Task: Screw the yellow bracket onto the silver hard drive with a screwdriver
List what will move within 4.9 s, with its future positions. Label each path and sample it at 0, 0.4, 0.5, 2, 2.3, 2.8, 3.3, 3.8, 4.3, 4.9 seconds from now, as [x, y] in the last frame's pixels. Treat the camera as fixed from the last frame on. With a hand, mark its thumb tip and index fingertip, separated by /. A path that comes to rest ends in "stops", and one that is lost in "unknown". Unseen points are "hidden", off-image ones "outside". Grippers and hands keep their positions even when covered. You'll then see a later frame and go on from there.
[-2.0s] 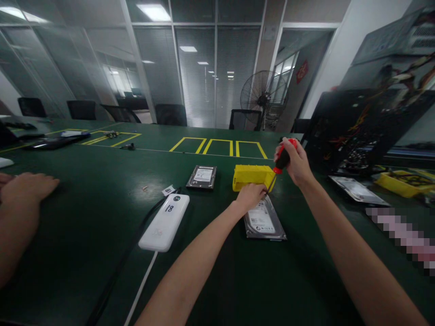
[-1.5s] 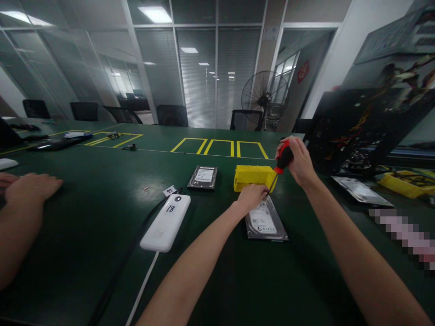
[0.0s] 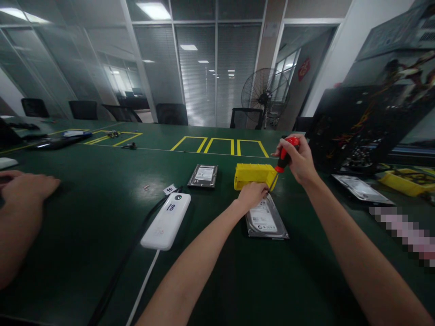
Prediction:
right hand: [283, 143]/[288, 141] [294, 137]/[283, 140] [289, 139]/[283, 141] [287, 141]/[289, 141] [288, 141]/[287, 141] [292, 139]/[286, 139] [283, 142]/[290, 142] [286, 141]/[289, 142] [285, 142]/[287, 141] [289, 139]/[285, 142]

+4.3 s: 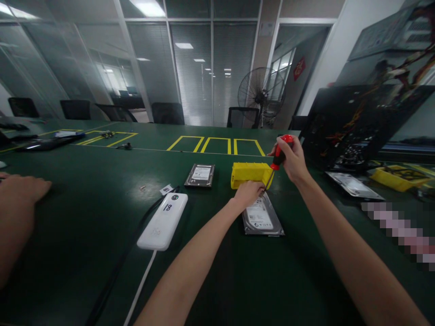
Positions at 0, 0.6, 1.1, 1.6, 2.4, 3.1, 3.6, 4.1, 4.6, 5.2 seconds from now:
right hand: [279, 141]/[282, 140] [283, 138]/[280, 141] [288, 137]/[281, 139] [279, 141]/[285, 140] [287, 137]/[282, 139] [288, 137]/[282, 139] [288, 136]/[283, 139] [284, 139]/[284, 138] [279, 141]/[285, 141] [281, 140]/[284, 138]

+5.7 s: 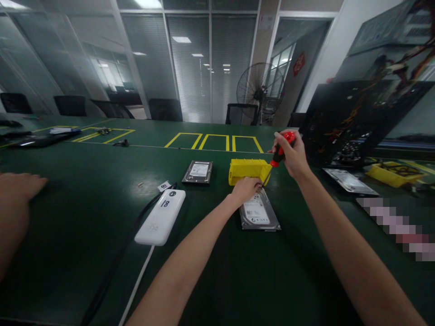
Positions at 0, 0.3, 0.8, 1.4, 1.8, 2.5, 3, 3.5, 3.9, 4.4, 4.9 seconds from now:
right hand: [278, 136]/[282, 135] [280, 134]/[276, 133] [280, 134]/[277, 134] [274, 138]/[277, 137] [271, 140]/[279, 137] [277, 136]/[281, 137] [279, 135]/[279, 137] [287, 132]/[278, 134] [275, 137]/[282, 136] [277, 136]/[279, 137] [282, 132]/[277, 137]

